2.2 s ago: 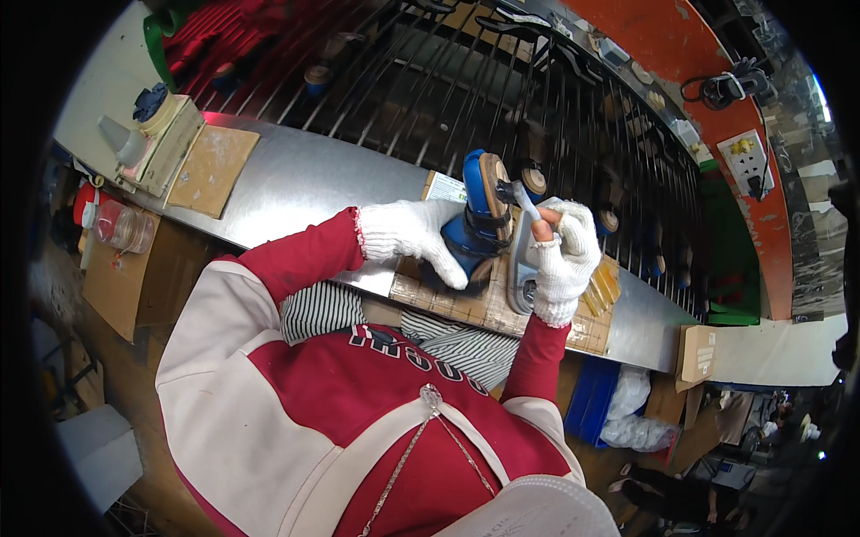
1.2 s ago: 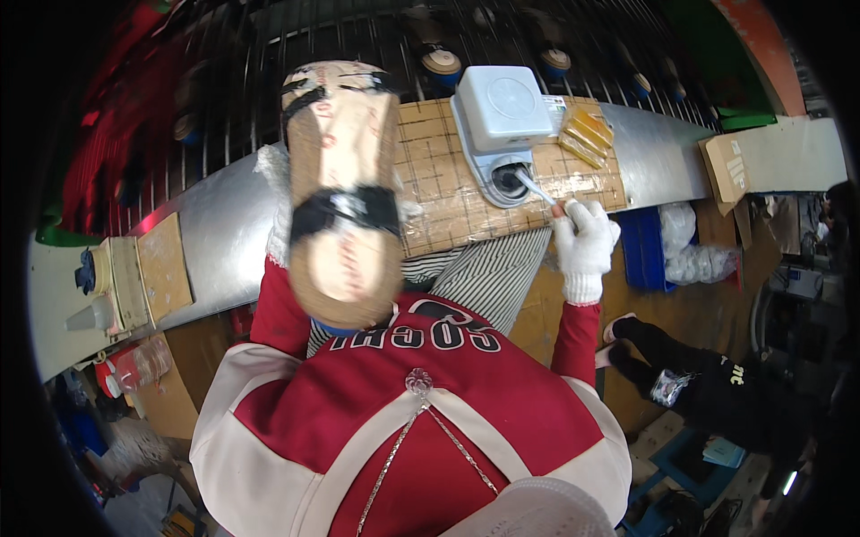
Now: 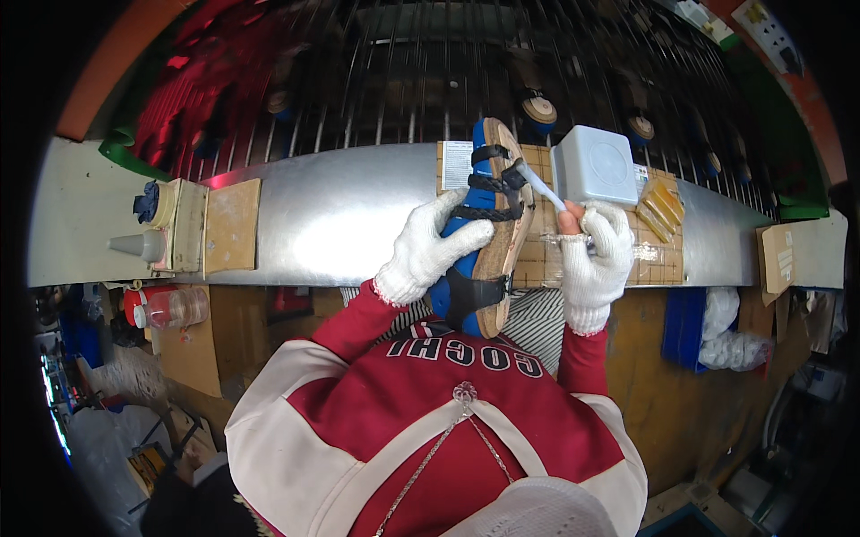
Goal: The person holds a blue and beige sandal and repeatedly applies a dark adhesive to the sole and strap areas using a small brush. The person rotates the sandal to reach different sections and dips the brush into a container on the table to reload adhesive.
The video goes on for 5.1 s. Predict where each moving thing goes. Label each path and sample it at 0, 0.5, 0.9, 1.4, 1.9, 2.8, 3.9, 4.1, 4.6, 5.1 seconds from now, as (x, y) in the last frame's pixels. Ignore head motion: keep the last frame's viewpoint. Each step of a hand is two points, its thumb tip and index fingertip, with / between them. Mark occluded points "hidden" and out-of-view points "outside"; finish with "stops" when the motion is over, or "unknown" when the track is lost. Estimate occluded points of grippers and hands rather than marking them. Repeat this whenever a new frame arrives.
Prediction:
small white-handled glue brush: (540, 187) (526, 166) (534, 179) (542, 172) (531, 212) (513, 213) (519, 242) (541, 188) (512, 257) (498, 237)
blue and beige sandal with black straps: (489, 228) (475, 225) (472, 212) (480, 218) (472, 227) (458, 218) (456, 183) (465, 194) (431, 198) (424, 196)
left hand: (490, 227)/(488, 200) (472, 222)/(477, 193) (469, 186)/(479, 173) (476, 193)/(486, 179) (457, 200)/(469, 182) (454, 200)/(453, 181) (457, 156)/(448, 133) (463, 167)/(464, 146) (422, 176)/(415, 157) (419, 178)/(412, 158)
right hand: (557, 217)/(568, 208) (545, 188)/(554, 177) (552, 199)/(559, 187) (562, 194)/(571, 182) (547, 235)/(549, 230) (534, 237)/(544, 226) (542, 251)/(550, 238) (554, 216)/(563, 205) (535, 274)/(539, 262) (519, 254)/(529, 240)

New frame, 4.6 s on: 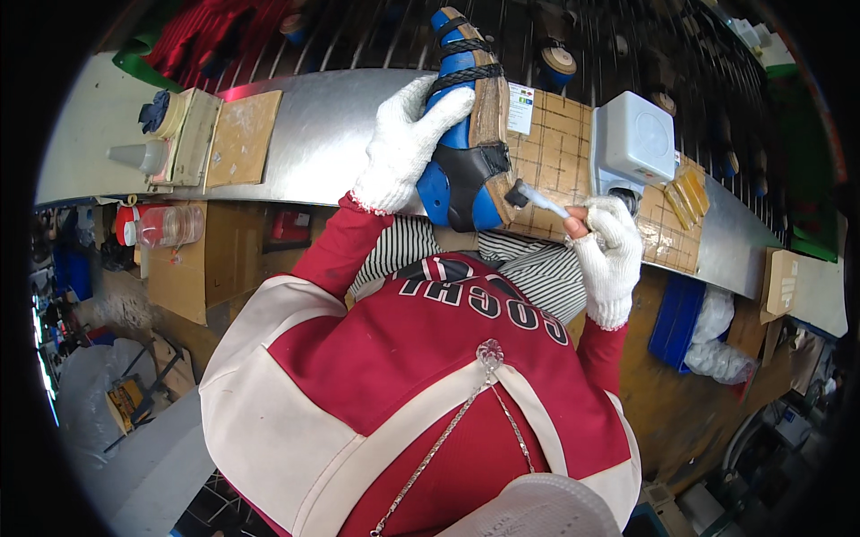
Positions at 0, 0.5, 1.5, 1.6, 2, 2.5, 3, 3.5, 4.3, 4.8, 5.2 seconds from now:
small white-handled glue brush: (543, 201) (533, 179) (534, 150) (528, 154) (529, 180) (524, 174) (519, 159) (510, 172) (533, 89) (547, 54) (559, 45)
blue and beige sandal with black straps: (470, 124) (461, 121) (476, 149) (469, 155) (466, 121) (465, 124) (465, 125) (459, 118) (424, 106) (427, 112) (384, 17)
left hand: (469, 97)/(459, 82) (464, 99)/(454, 83) (500, 147)/(519, 136) (491, 145)/(514, 144) (446, 79)/(462, 78) (471, 110)/(460, 89) (467, 108)/(457, 92) (453, 94)/(454, 83) (412, 83)/(418, 78) (417, 84)/(414, 84) (353, 9)/(384, 19)
right hand: (564, 224)/(570, 213) (552, 200)/(564, 187) (554, 170)/(561, 150) (554, 173)/(560, 154) (548, 204)/(554, 194) (542, 199)/(553, 188) (538, 181)/(549, 172) (533, 191)/(542, 177) (486, 129)/(514, 106) (500, 66)/(532, 61) (522, 41)/(544, 57)

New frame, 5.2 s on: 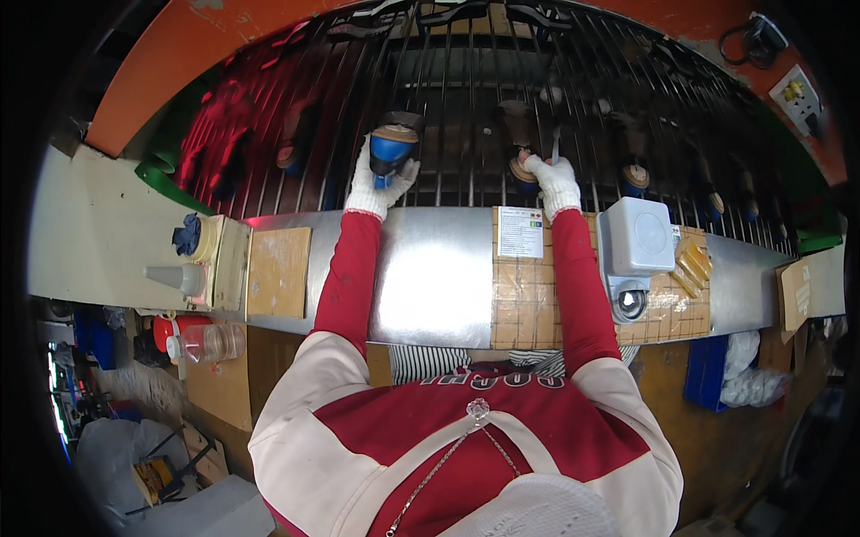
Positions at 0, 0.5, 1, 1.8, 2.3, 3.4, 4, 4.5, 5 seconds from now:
small white-handled glue brush: (555, 148) (555, 145) (536, 133) (650, 310) (639, 303) (591, 296) (589, 257) (593, 271) (586, 283)
blue and beige sandal with black straps: (394, 145) (385, 136) (369, 152) stops
blue and beige sandal with black straps: (519, 148) (517, 149) (511, 145) (481, 324) (460, 311) (561, 332) (530, 334) (537, 340) (543, 333)
left hand: (364, 138)/(393, 144) (361, 159)/(384, 150) (414, 189)/(437, 184) (428, 320)/(436, 249) (438, 309)/(427, 254) (542, 297)/(541, 270) (526, 302)/(532, 278) (531, 291)/(540, 268) (520, 268)/(527, 251)
right hand: (522, 153)/(543, 161) (532, 158)/(537, 163) (513, 161)/(538, 153) (656, 334)/(661, 332) (647, 328)/(652, 325) (604, 321)/(611, 310) (607, 280)/(617, 268) (615, 287)/(623, 274) (601, 306)/(609, 292)

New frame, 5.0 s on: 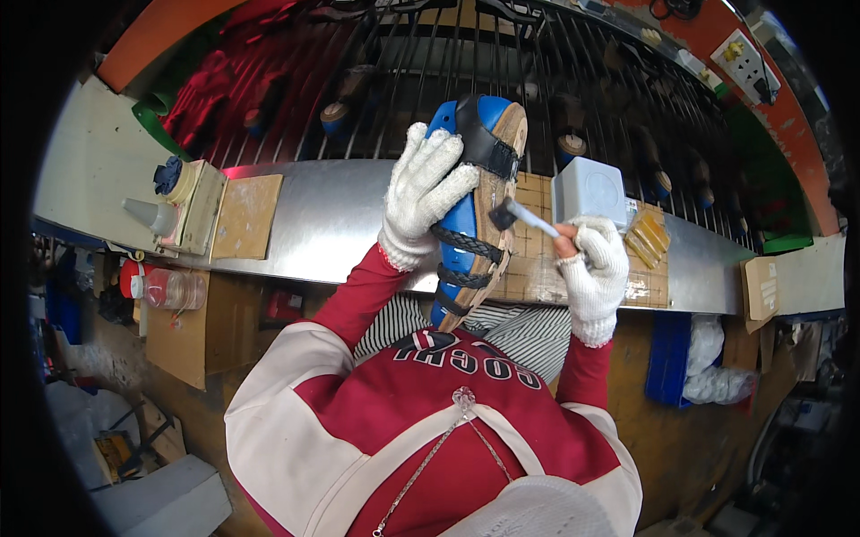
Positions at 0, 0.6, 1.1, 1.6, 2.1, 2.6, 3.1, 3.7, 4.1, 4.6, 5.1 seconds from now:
small white-handled glue brush: (533, 220) (530, 191) (523, 212) (520, 229) (512, 240) (512, 225) (516, 218) (519, 223) (515, 243) (517, 233) (517, 220)
blue and beige sandal with black straps: (477, 208) (469, 206) (464, 196) (460, 181) (451, 174) (449, 175) (453, 176) (459, 183) (457, 179) stops
left hand: (470, 201)/(473, 172) (461, 200)/(474, 175) (454, 188)/(468, 163) (455, 174)/(461, 147) (449, 170)/(444, 142) (444, 168)/(446, 142) (453, 171)/(452, 138) (455, 175)/(450, 138) (454, 173)/(446, 134) (448, 172)/(441, 131) (447, 173)/(440, 129)
right hand: (549, 243)/(557, 230) (557, 218)/(567, 204) (545, 229)/(552, 216) (541, 237)/(544, 225) (526, 264)/(525, 259) (527, 251)/(534, 240) (530, 245)/(535, 236) (529, 253)/(534, 245) (526, 263)/(533, 252) (527, 260)/(528, 254) (526, 242)/(532, 232)

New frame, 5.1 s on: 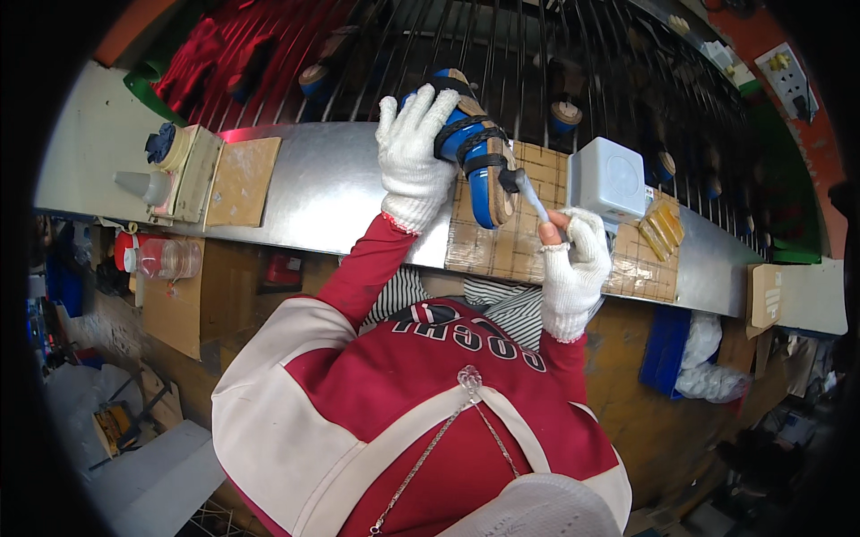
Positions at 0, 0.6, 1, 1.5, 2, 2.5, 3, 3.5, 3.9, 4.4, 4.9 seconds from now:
small white-handled glue brush: (532, 199) (554, 165) (563, 176) (595, 242) (603, 255) (604, 241) (547, 197) (531, 188) (534, 195) (529, 179) (519, 214)
blue and beige sandal with black straps: (470, 145) (511, 152) (522, 186) (509, 222) (463, 217) (500, 229) (496, 223) (478, 218) (478, 216) (470, 213) (470, 200)
left hand: (458, 141)/(455, 94) (503, 206)/(495, 140) (501, 268)/(532, 202) (492, 273)/(521, 228) (411, 161)/(481, 191) (480, 183)/(503, 195) (493, 213)/(498, 191) (465, 193)/(487, 189) (455, 172)/(488, 177) (459, 182)/(477, 175) (453, 159)/(472, 165)
right hand: (540, 224)/(548, 213) (562, 191)/(571, 177) (566, 194)/(574, 180) (599, 257)/(604, 248) (615, 281)/(619, 277) (613, 262)/(616, 258) (560, 225)/(567, 216) (548, 209)/(555, 196) (550, 213)/(554, 205) (543, 203)/(554, 191) (534, 236)/(543, 221)

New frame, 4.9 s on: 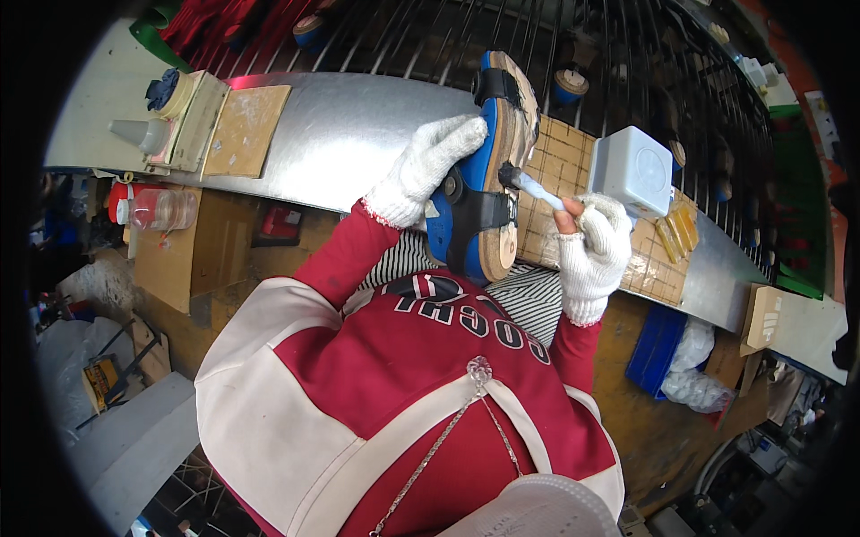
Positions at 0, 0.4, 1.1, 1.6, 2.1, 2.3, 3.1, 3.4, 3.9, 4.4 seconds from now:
small white-handled glue brush: (540, 192) (535, 215) (527, 218) (521, 199) (515, 178) (499, 169) (522, 106) (495, 84) (556, 60) (617, 58)
blue and beige sandal with black straps: (490, 169) (487, 149) (456, 148) (454, 147) (463, 156) (458, 165) (457, 136) (434, 103) (412, 16) (418, 11)
blue and beige sandal with black straps: (574, 70) (574, 70) (574, 70) (574, 70) (574, 70) (574, 70) (574, 70) (574, 70) (552, 60) (557, 67)
left hand: (479, 123)/(496, 133) (479, 102)/(494, 105) (438, 102)/(452, 105) (437, 101)/(456, 108) (473, 118)/(505, 125) (474, 151)/(499, 142) (435, 112)/(467, 110) (411, 82)/(445, 91) (379, 22)/(411, 29) (456, 54)/(468, 73)
right hand: (552, 217)/(564, 202) (549, 234)/(562, 219) (543, 239)/(552, 223) (538, 220)/(547, 203) (535, 191)/(542, 170) (527, 181)/(532, 158) (555, 138)/(565, 135) (526, 113)/(533, 107) (531, 70)/(561, 80) (569, 66)/(593, 83)

